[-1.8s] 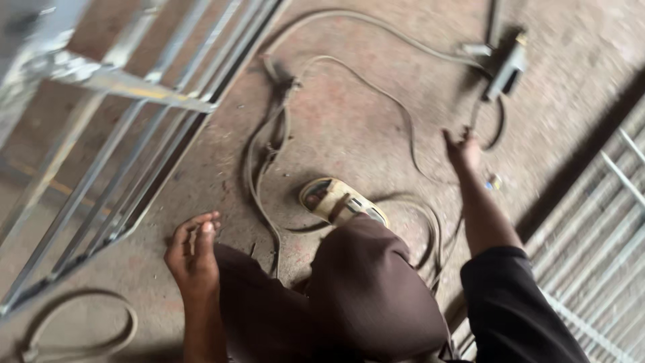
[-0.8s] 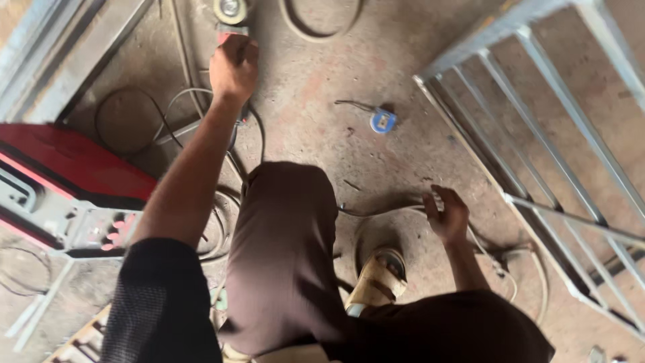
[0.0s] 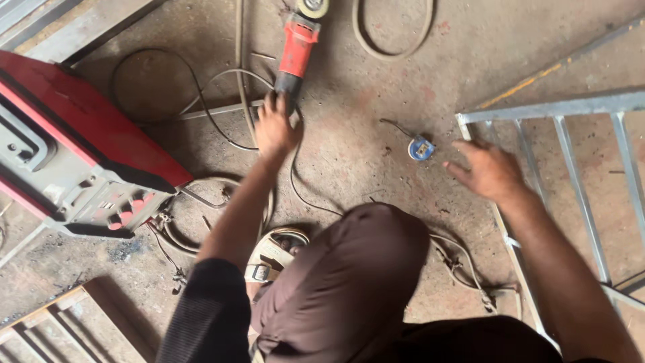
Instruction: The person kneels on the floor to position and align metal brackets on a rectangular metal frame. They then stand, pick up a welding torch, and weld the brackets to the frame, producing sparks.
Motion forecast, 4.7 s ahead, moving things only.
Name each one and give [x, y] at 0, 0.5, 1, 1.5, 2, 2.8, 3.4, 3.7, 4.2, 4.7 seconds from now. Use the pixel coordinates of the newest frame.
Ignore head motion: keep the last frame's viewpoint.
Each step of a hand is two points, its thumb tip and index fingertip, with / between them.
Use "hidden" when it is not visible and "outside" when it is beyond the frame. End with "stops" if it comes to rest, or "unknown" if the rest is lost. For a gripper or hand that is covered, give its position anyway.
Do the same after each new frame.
red angle grinder: [297, 52] [327, 75] [342, 80] [337, 71] stops
left hand: [298, 113]/[277, 89] [337, 123]/[309, 110] [321, 114]/[308, 84] [367, 104]/[362, 72] [464, 143]/[468, 126] [532, 315]/[540, 310] unknown
right hand: [447, 167]/[457, 143] [429, 190]/[435, 167] [438, 191]/[449, 166] [476, 334]/[482, 332] outside outside outside unknown

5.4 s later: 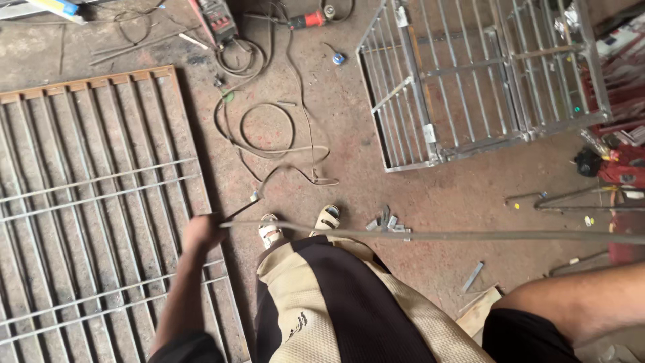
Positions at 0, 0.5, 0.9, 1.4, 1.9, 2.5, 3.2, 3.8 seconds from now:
grey welding electrode holder: hidden hidden [494, 37] outside outside outside outside outside
dark electrode holder cable: [333, 233] [204, 258] [214, 152] [284, 60] outside outside outside outside
left hand: [232, 220]/[223, 225] [6, 279]/[25, 304] [98, 173]/[78, 177] [183, 102]/[160, 93] outside outside outside outside

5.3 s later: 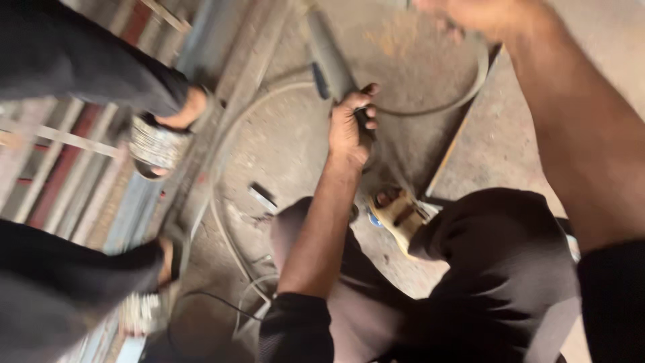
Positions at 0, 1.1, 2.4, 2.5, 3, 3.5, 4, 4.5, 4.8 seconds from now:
grey welding electrode holder: [331, 61] [237, 45] [330, 6] [335, 3] outside [337, 17] stops
dark electrode holder cable: [388, 166] [364, 120] [364, 95] [361, 95] [357, 102] [353, 98] stops
grey ground cable with metal hook: hidden [291, 53] [404, 17] [406, 23] [381, 33] [376, 20] outside [339, 3] [319, 21]
left hand: [363, 98]/[365, 90] [292, 46]/[288, 41] outside outside/[390, 5] outside/[374, 10] outside outside outside outside

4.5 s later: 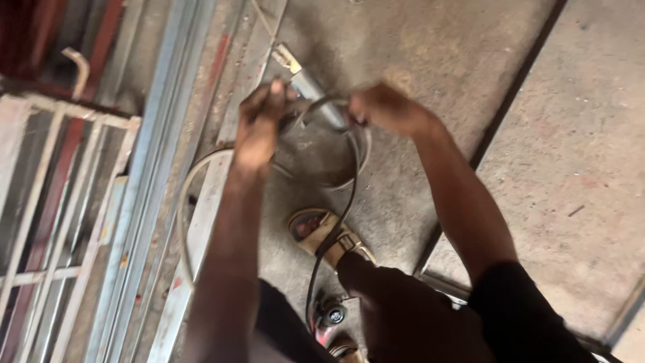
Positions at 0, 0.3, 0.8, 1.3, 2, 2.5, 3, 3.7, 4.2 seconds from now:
grey ground cable with metal hook: [317, 104] [291, 123] [292, 124] [260, 226] [300, 207] [302, 225] [286, 237] [299, 242] [266, 220]
left hand: [277, 86]/[291, 96] [263, 110]/[280, 113] [280, 143]/[276, 128] [254, 237]/[253, 223] [270, 205]/[285, 201] [295, 228]/[305, 225] [272, 237]/[273, 227] [285, 255]/[284, 244] [249, 226]/[259, 238]
right hand: [352, 97]/[353, 109] [337, 20]/outside [338, 92]/[337, 86] [286, 240]/[284, 234] [335, 209]/[322, 199] [304, 224]/[305, 215] [282, 215]/[277, 218] [289, 225]/[275, 219] [279, 226]/[281, 215]

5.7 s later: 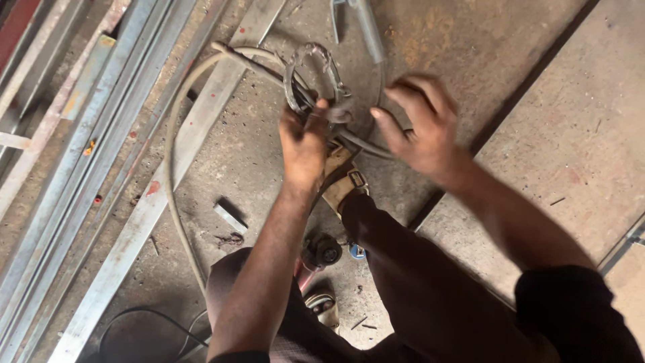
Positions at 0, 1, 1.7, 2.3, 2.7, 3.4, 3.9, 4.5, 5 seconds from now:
grey ground cable with metal hook: [312, 91] [314, 77] [307, 87] [313, 86] [341, 99] [310, 99] [376, 142] [315, 109] [344, 113]
left hand: [324, 105]/[319, 94] [312, 102]/[303, 82] [316, 108]/[305, 92] [320, 111]/[313, 95] [341, 123]/[332, 109] [314, 116]/[311, 111] [368, 146]/[358, 129] [325, 129]/[320, 124] [347, 126]/[338, 112]
right hand: [364, 117]/[374, 108] [362, 103]/[357, 94] [341, 126]/[339, 132] [335, 110]/[341, 96] [362, 132]/[357, 135] [347, 143]/[354, 120] [348, 122]/[339, 143] [340, 144]/[350, 123] [362, 128]/[350, 150]

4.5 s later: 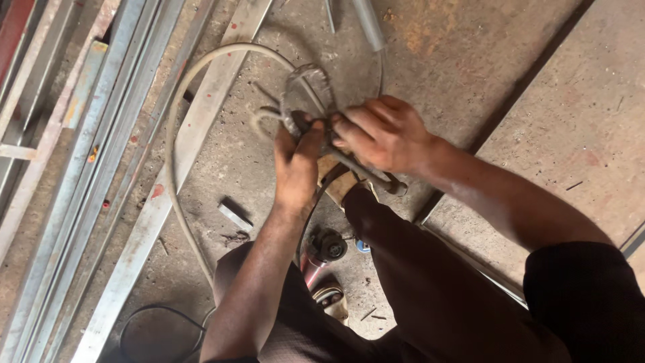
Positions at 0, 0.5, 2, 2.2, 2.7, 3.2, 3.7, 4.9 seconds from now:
grey ground cable with metal hook: [307, 106] [338, 109] [325, 102] [337, 106] [391, 81] [529, 88] [527, 86] hidden
left hand: [319, 126]/[314, 121] [341, 123]/[330, 108] [333, 124]/[324, 112] [342, 128]/[333, 115] [388, 111]/[372, 87] [298, 121]/[288, 83] [237, 117]/[213, 93] unknown
right hand: [335, 141]/[345, 118] [357, 122]/[346, 146] [346, 134]/[354, 129] [358, 128]/[357, 129] [412, 105]/[414, 125] [546, 93]/[535, 94] [498, 43]/[494, 54] unknown

